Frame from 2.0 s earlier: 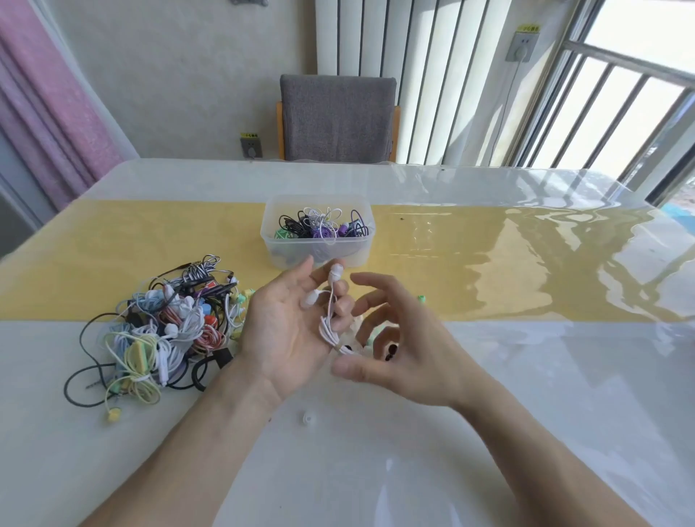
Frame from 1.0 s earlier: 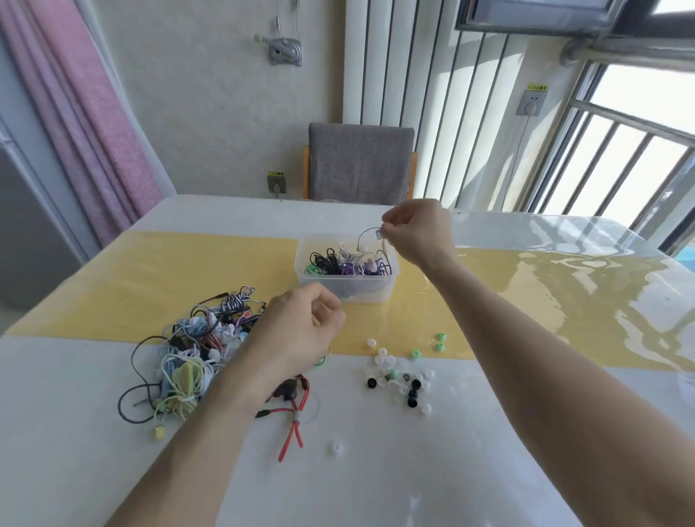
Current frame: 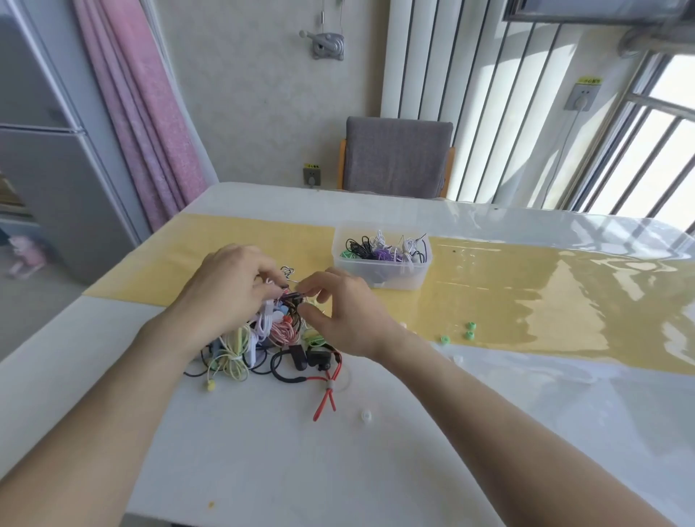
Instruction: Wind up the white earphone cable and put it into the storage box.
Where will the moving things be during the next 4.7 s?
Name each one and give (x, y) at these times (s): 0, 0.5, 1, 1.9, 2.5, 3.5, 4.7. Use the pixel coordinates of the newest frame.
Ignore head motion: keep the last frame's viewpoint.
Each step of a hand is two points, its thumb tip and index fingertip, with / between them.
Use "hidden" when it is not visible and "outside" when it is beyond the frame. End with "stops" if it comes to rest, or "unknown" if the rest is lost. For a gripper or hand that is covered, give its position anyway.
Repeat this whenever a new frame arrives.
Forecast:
white bundled earphones: (267, 313) (370, 269) (432, 330) (404, 359) (408, 364) (414, 372) (413, 376)
left hand: (282, 287)/(288, 286) (343, 261)/(345, 241) (419, 309)/(423, 291) (425, 318)/(436, 324) (426, 324)/(431, 320) (433, 327)/(438, 321) (439, 335)/(444, 340)
right hand: (305, 306)/(299, 293) (362, 289)/(360, 274) (444, 317)/(435, 310) (444, 333)/(440, 323) (440, 338)/(448, 347) (460, 325)/(448, 324) (449, 339)/(439, 333)

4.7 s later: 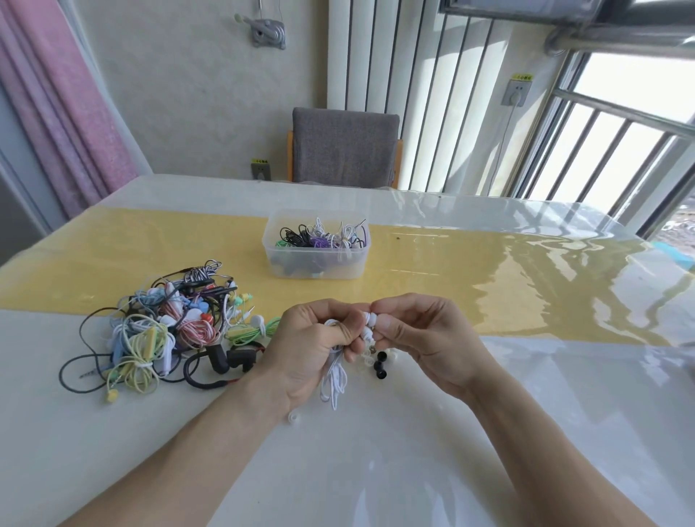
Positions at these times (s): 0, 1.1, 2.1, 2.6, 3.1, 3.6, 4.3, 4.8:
white bundled earphones: (337, 367) (316, 348) (332, 356) stops
white silicone ear tip: hidden hidden hidden (386, 316) (371, 312) (368, 319) (366, 320) (360, 318)
left hand: (368, 320)/(371, 325) (350, 293)/(354, 301) (346, 306)/(354, 297) (356, 316)/(357, 292) (359, 317)/(354, 293) (359, 314)/(354, 295) (357, 318)/(355, 298) (354, 315)/(348, 295)
right hand: (380, 323)/(369, 319) (360, 299)/(351, 291) (397, 352)/(394, 342) (394, 313)/(390, 316) (385, 309)/(366, 316) (376, 323)/(366, 320) (370, 318)/(364, 320) (370, 319)/(360, 321)

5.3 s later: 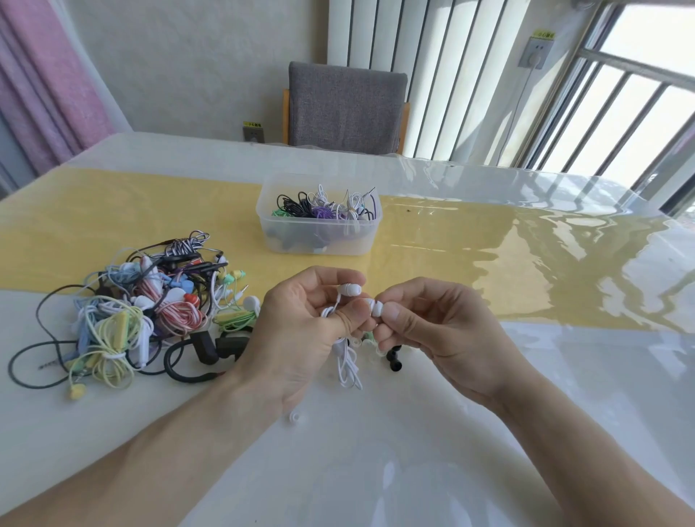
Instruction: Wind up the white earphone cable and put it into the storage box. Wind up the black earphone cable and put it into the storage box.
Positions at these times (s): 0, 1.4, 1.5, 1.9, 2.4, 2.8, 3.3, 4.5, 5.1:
white bundled earphones: (345, 350) (341, 353) (337, 352) (337, 355) (347, 360) (351, 339) (333, 259) (292, 204) (292, 204)
black and red ear-hook earphones: (204, 351) (204, 351) (204, 351) (204, 351) (204, 351) (204, 351) (204, 351) (204, 351) (236, 327)
left hand: (370, 305)/(365, 281) (375, 305)/(355, 286) (371, 303)/(355, 288) (378, 299)/(363, 285) (374, 302)/(381, 298) (352, 275)/(373, 283) (311, 234)/(335, 253) (220, 317)/(212, 298) (240, 326)/(228, 280)
right hand: (387, 311)/(377, 311) (382, 311)/(378, 299) (382, 309)/(377, 302) (381, 307)/(379, 292) (379, 305)/(375, 296) (356, 334)/(374, 267) (341, 276)/(324, 263) (223, 301)/(239, 298) (242, 280)/(253, 290)

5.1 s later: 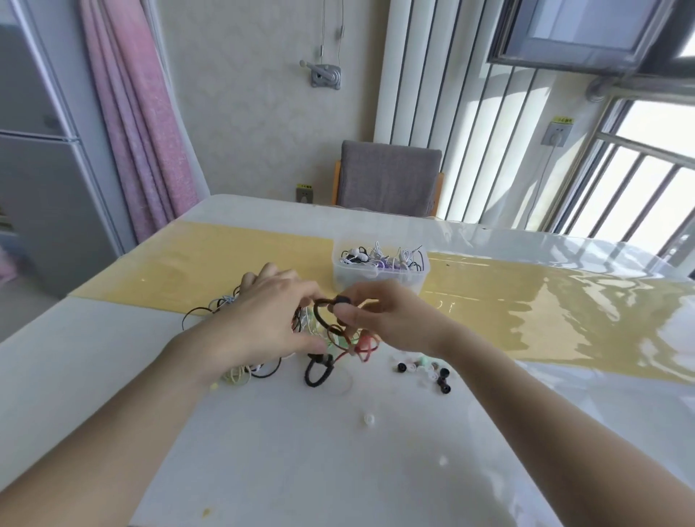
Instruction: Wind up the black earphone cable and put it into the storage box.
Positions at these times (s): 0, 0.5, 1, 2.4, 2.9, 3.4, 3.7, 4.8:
black and red ear-hook earphones: (336, 340) (407, 267) (421, 321) (424, 363) (423, 359) (421, 358) (420, 359) (421, 365)
black silicone ear tip: (444, 373) (444, 373) hidden (439, 363) (433, 327) (425, 331) (420, 334) hidden
left hand: (335, 341)/(326, 308) (394, 315)/(393, 307) (402, 278)/(411, 295) (409, 320)/(422, 324) (418, 327)/(424, 317) (416, 328)/(423, 315) (411, 332)/(420, 319) (411, 346)/(423, 330)
right hand: (337, 308)/(340, 317) (436, 241)/(420, 233) (437, 305)/(416, 298) (442, 363)/(439, 366) (440, 330)/(432, 336) (435, 330)/(423, 335) (430, 334)/(420, 337) (425, 344)/(416, 337)

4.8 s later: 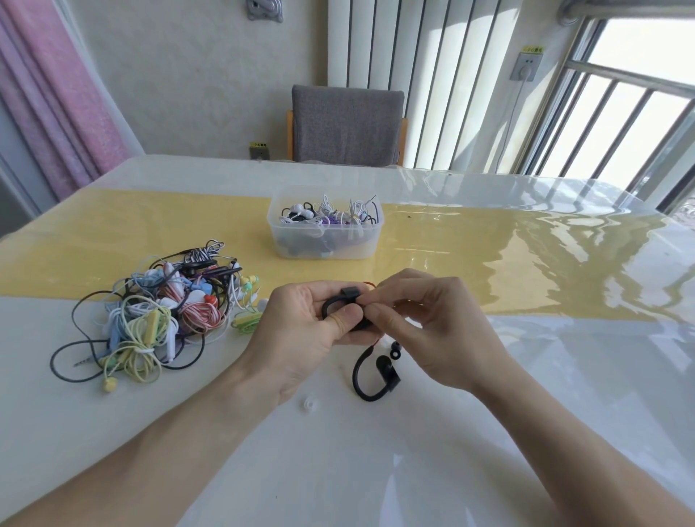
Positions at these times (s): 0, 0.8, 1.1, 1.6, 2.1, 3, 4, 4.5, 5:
black and red ear-hook earphones: (364, 337) (368, 336) (370, 327) (371, 318) (370, 324) (354, 314) (357, 310) (354, 304) (353, 299)
black silicone ear tip: hidden hidden hidden (405, 336) (405, 336) (405, 336) (403, 326) (397, 293) (390, 286)
left hand: (357, 313)/(370, 293) (356, 312)/(368, 285) (356, 307)/(366, 276) (371, 276)/(376, 270) (359, 290)/(372, 281) (367, 277)/(367, 297) (363, 284)/(372, 276) (355, 278)/(376, 272) (352, 272)/(377, 269)
right hand: (372, 309)/(360, 303) (373, 310)/(365, 303) (382, 306)/(368, 293) (392, 284)/(387, 279) (385, 299)/(376, 298) (387, 318)/(385, 300) (405, 321)/(405, 327) (406, 292)/(397, 293) (402, 281)/(385, 288)

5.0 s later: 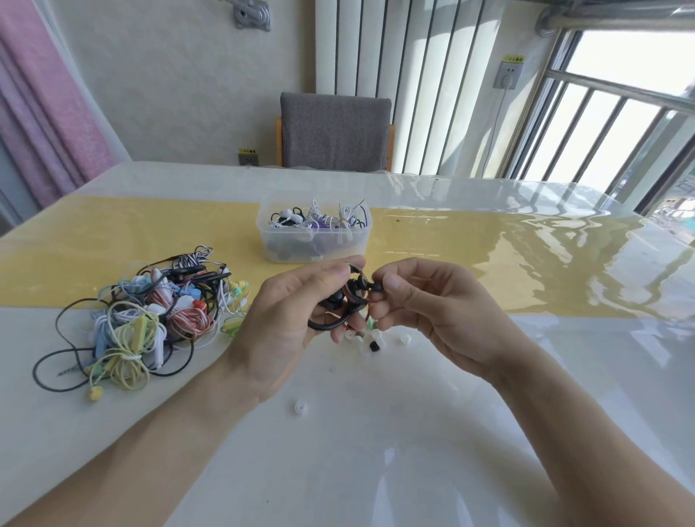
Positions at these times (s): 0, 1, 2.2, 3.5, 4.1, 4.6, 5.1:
black and red ear-hook earphones: (342, 301) (349, 310) (337, 300) (303, 204) (320, 212) stops
black wired earphones: (211, 277) (211, 277) (211, 277) (211, 277) (213, 268) (189, 148) (157, 134)
left hand: (341, 274)/(366, 271) (347, 291)/(372, 280) (330, 274)/(353, 279) (292, 258)/(303, 256) (196, 259)/(198, 269) (154, 145)/(172, 163) (119, 87)/(135, 73)
right hand: (390, 282)/(373, 289) (365, 293)/(367, 297) (339, 332)/(348, 249) (300, 193)/(302, 204) (250, 241)/(225, 236) (189, 227)/(212, 200) (192, 182)/(179, 210)

